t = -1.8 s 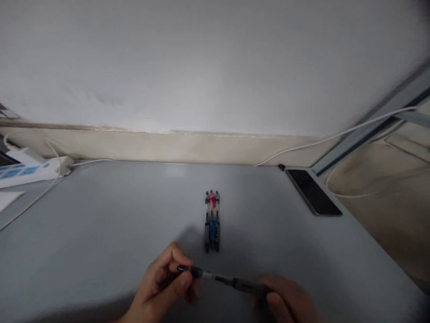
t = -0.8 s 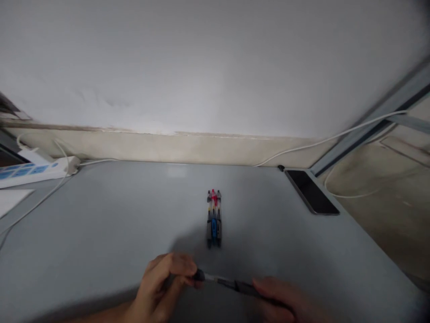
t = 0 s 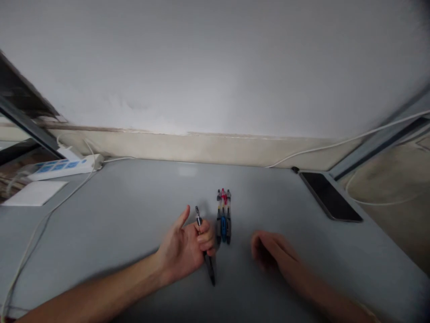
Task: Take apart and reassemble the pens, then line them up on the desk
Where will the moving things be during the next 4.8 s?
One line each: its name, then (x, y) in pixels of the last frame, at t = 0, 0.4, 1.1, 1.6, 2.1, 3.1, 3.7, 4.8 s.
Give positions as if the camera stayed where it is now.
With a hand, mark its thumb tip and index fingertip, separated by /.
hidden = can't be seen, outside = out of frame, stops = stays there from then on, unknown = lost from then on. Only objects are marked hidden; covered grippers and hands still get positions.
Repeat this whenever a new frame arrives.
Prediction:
black gel pen: (206, 246) (204, 251) (203, 249) (201, 243) (200, 246) (215, 212) (223, 217) (230, 222)
black gel pen: (219, 216) (219, 216) (219, 216) (219, 216) (219, 216) (219, 216) (227, 221) (235, 227)
left hand: (194, 204)/(202, 231) (197, 210)/(190, 236) (196, 205)/(187, 231) (193, 203)/(186, 227) (192, 204)/(185, 227) (193, 207)/(206, 195) (213, 259)/(229, 224) (217, 272)/(237, 243)
right hand: (255, 227)/(257, 261) (254, 227)/(256, 261) (253, 229)/(258, 260) (253, 229)/(257, 259) (253, 230)/(258, 260) (256, 230)/(259, 259) (259, 225)/(259, 236) unknown

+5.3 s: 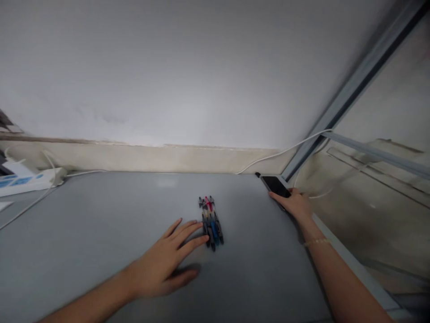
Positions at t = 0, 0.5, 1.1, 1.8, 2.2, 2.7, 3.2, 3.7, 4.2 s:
black gel pen: (204, 223) (204, 222) (203, 223) (201, 226) (198, 228) (197, 258) (205, 271) (208, 261) (206, 262)
left hand: (190, 269)/(209, 239) (184, 248)/(189, 252) (201, 232)/(212, 227) (197, 226)/(202, 230) (195, 222)/(201, 225) (188, 256)/(199, 252) (193, 263)/(193, 283) (191, 252)/(192, 257) (182, 257)/(181, 264)
right hand: (283, 194)/(288, 190) (283, 182)/(287, 176) (217, 253)/(213, 226) (206, 243)/(202, 227) (205, 242)/(200, 226) (213, 270)/(207, 261) (223, 279)/(216, 284) (228, 274)/(217, 268) (230, 267)/(226, 273)

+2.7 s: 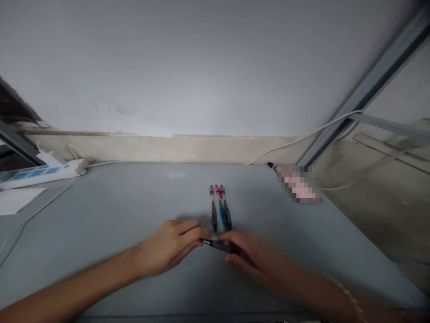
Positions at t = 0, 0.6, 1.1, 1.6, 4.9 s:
black gel pen: (209, 242) (217, 255) (221, 246) (218, 247) (216, 243)
left hand: (201, 240)/(211, 238) (205, 247)/(206, 265) (203, 236)/(204, 242) (194, 241)/(193, 247) (193, 243)/(190, 248)
right hand: (225, 254)/(219, 246) (235, 264)/(228, 269) (240, 260)/(229, 254) (242, 253)/(238, 259) unknown

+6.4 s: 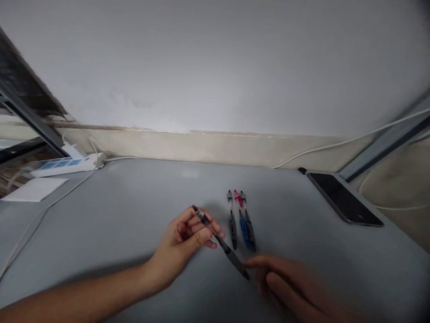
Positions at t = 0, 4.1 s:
black gel pen: (221, 242) (213, 250)
left hand: (213, 227)/(211, 221) (207, 210)/(200, 205)
right hand: (263, 270)/(247, 266) (259, 271)/(250, 277)

